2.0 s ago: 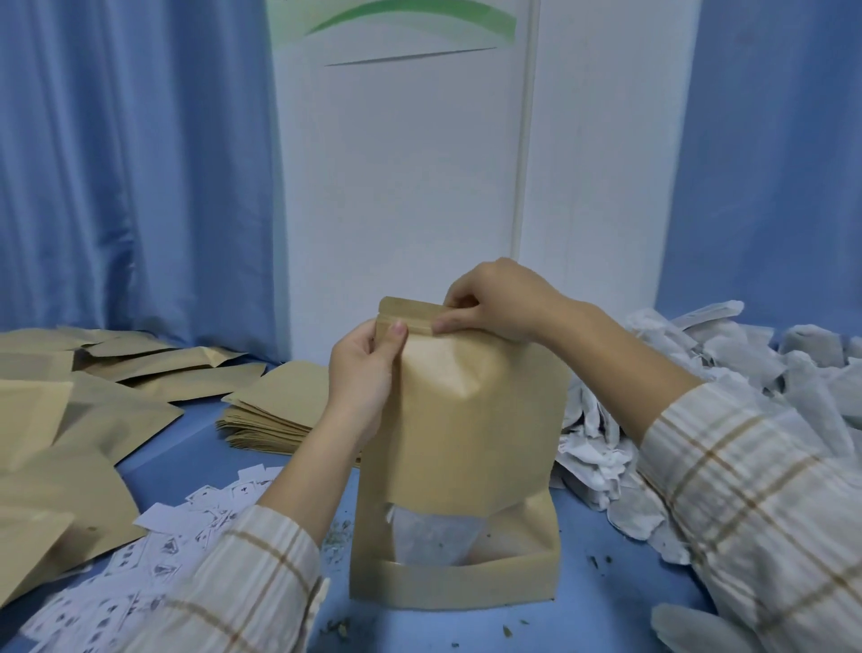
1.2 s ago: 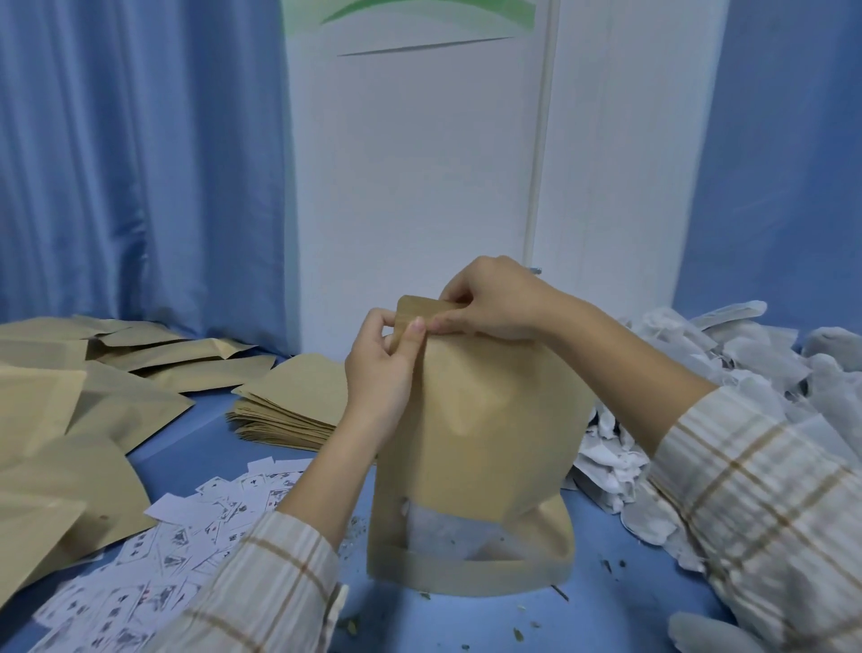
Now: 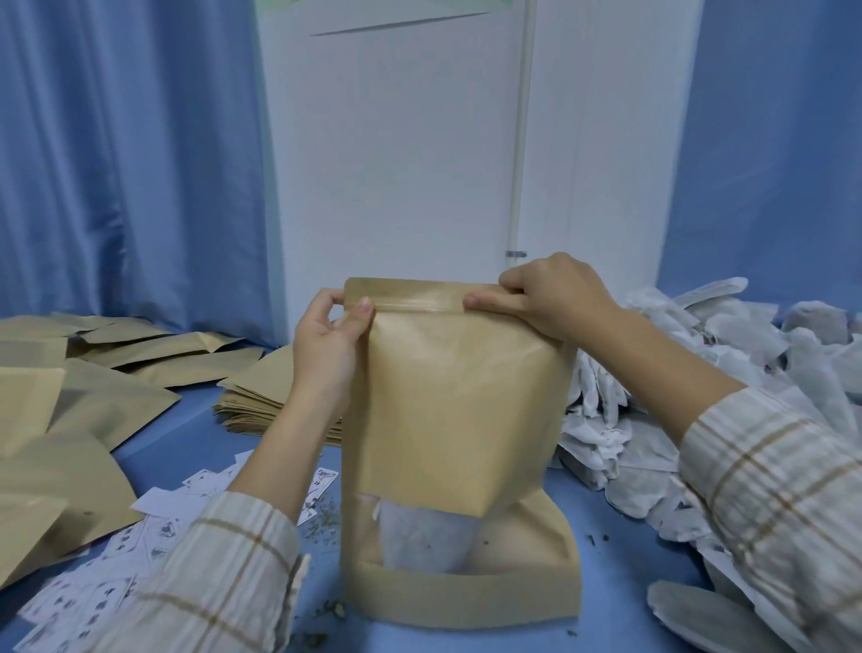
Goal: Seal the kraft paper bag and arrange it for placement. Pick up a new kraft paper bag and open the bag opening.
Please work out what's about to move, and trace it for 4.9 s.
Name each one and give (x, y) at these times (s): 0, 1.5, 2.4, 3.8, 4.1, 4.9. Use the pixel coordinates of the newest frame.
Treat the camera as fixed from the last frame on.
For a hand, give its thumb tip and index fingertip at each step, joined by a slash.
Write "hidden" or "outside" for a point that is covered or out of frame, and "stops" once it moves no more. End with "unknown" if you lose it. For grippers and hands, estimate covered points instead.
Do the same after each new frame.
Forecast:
kraft paper bag with window: (458, 455) (424, 450) (87, 521) stops
kraft paper bag with window: (267, 376) (267, 376) (267, 376) (366, 430) (360, 520) (367, 566)
left hand: (365, 298)/(360, 307) (294, 344)/(308, 365) (183, 384)/(229, 391) (312, 463)/(376, 405) (462, 598)/(428, 488) (479, 503)/(467, 507)
right hand: (467, 293)/(536, 303) (480, 428)/(468, 419) (161, 371)/(218, 365) (451, 398)/(430, 408) (443, 511)/(431, 512) (469, 502)/(458, 510)

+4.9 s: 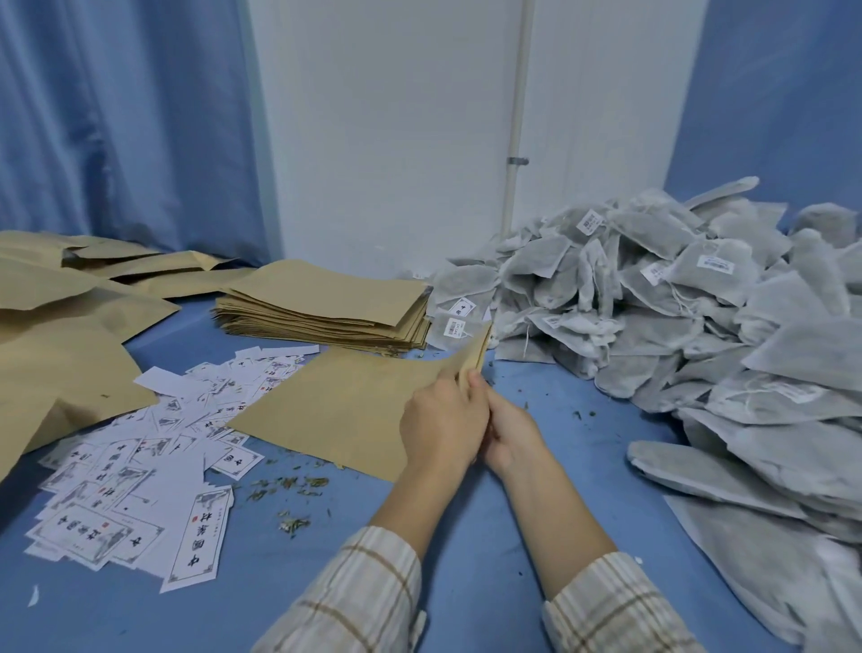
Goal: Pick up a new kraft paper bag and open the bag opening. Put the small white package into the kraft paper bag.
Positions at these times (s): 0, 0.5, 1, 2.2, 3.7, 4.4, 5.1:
kraft paper bag with window: (361, 407) (383, 409) (380, 413) (432, 410) (411, 402) (407, 425) (426, 419)
left hand: (470, 368)/(460, 377) (483, 366)/(484, 390) (478, 374)/(483, 401) (525, 372)/(520, 379) (481, 353)/(490, 346) (496, 376)/(503, 374) (515, 377)/(525, 378)
right hand: (461, 374)/(451, 382) (481, 377)/(477, 382) (483, 362)/(477, 395) (532, 411)/(536, 423) (503, 373)/(503, 396) (646, 375)/(635, 355) (569, 438)/(570, 451)

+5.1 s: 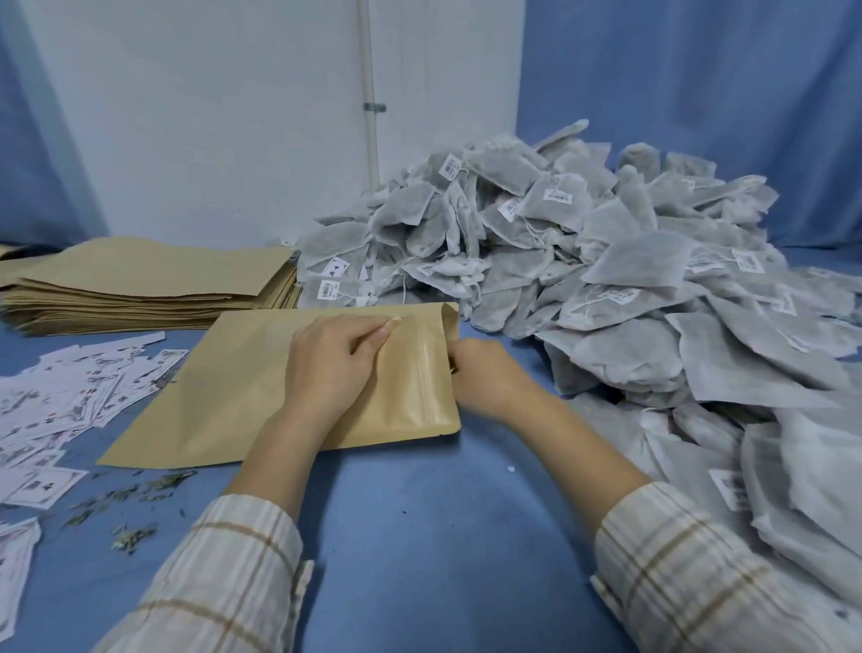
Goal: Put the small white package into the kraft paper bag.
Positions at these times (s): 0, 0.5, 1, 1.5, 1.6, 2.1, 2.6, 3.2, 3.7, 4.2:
kraft paper bag with window: (290, 384) (339, 398) (307, 392) (310, 381) (306, 384) (303, 391) (304, 384) (310, 398) (302, 398) (331, 386)
small white sachet: (622, 350) (699, 348) (523, 287) hidden hidden hidden hidden hidden hidden hidden
small white sachet: hidden hidden hidden (608, 362) (608, 362) (547, 335) (491, 311) hidden hidden hidden
small white sachet: (579, 439) (579, 439) (579, 439) (579, 439) (579, 439) (579, 439) (579, 439) (579, 439) (527, 362) hidden
left hand: (382, 323)/(393, 323) (435, 325)/(443, 321) (391, 301)/(395, 293) (390, 298)/(393, 287) (386, 296)/(388, 285) (392, 306)/(397, 296) (380, 290)/(388, 282) (403, 313)/(406, 304) (397, 313)/(400, 307) (414, 302)/(419, 295)
right hand: (442, 374)/(444, 386) (589, 327)/(571, 309) (572, 287)/(562, 300) (433, 328)/(421, 330) (456, 311)/(441, 302) (546, 305)/(539, 300) (508, 317)/(510, 298) (508, 371)/(511, 362) (531, 319)/(539, 310) (468, 357)/(463, 356)

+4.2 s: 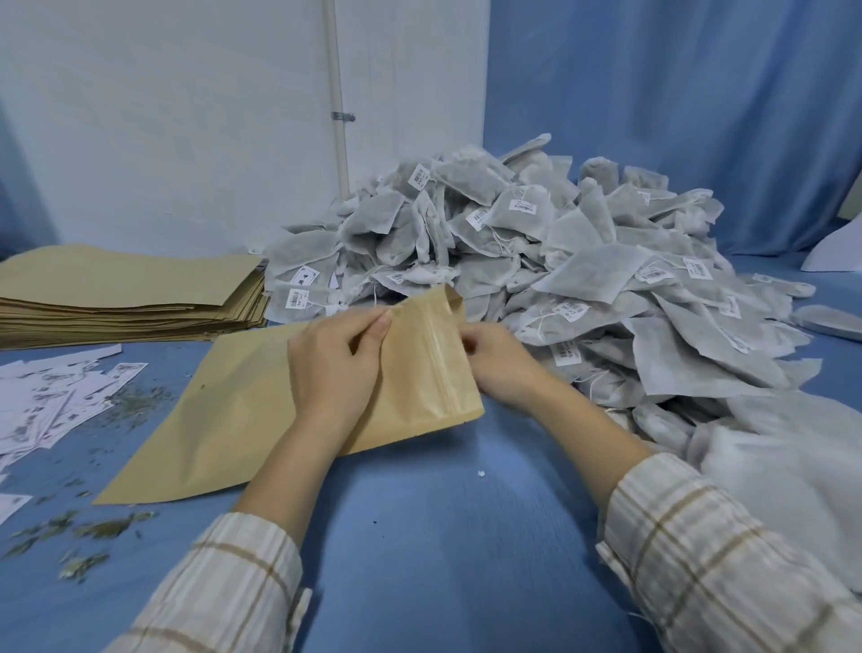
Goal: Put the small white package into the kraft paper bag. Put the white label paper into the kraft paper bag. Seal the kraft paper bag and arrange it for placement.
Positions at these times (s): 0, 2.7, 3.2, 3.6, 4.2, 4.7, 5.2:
kraft paper bag with window: (299, 397) outside outside outside outside outside outside
left hand: (383, 311)/(388, 304) outside outside outside outside outside (102, 410)/(35, 282)
right hand: (438, 365)/(432, 364) outside (75, 405)/(111, 366) (83, 387)/(100, 397) (77, 389)/(76, 371) (53, 365)/(32, 373) (103, 301)/(76, 303)

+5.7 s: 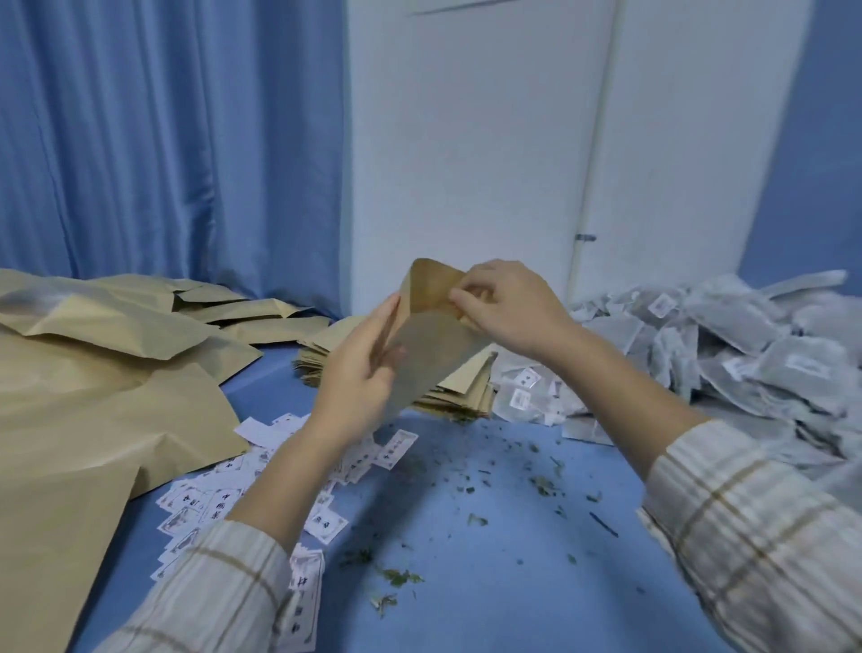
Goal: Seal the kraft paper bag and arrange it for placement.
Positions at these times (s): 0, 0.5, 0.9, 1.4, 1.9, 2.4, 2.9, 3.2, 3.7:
kraft paper bag with window: (428, 337) (495, 319) (553, 362) (572, 377) (594, 377) (610, 369) (601, 357) (591, 363) (588, 370)
left hand: (394, 349)/(405, 292) (425, 272)/(429, 263) (444, 270)/(444, 296) (489, 278)/(495, 295) (494, 271)/(495, 295) (496, 264)/(500, 290) (501, 257)/(491, 280) (489, 262)/(480, 285) (490, 257)/(498, 282)
right hand: (454, 289)/(447, 304) (548, 233)/(538, 214) (578, 266)/(578, 273) (555, 248)/(557, 241) (506, 246)/(541, 286) (537, 228)/(560, 278) (573, 217)/(606, 271) (601, 227)/(629, 283) (518, 233)/(545, 277)

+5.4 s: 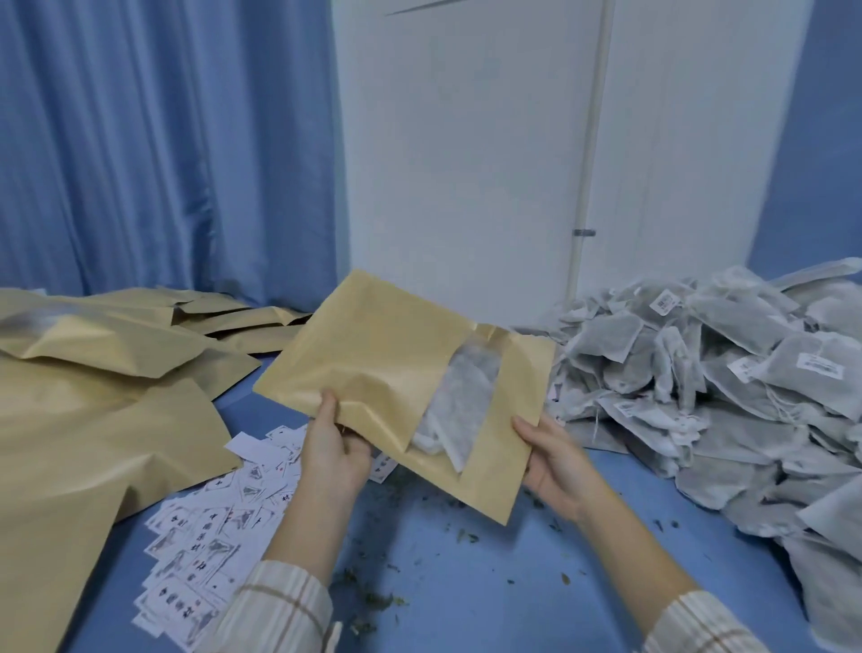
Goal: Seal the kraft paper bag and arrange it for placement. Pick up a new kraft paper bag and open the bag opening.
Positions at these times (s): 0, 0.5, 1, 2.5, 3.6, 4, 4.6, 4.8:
kraft paper bag with window: (411, 390) (64, 341) (64, 341) (64, 341) hidden hidden hidden hidden
kraft paper bag with window: (359, 336) (359, 336) (359, 336) (441, 460) (442, 488) (443, 491) stops
right hand: (512, 423)/(499, 403) (253, 343)/(273, 371) (368, 374)/(382, 352) (534, 478)/(523, 479) (530, 486)/(525, 489) (542, 485)/(533, 494) (544, 500)/(547, 508) (550, 511)/(554, 536)

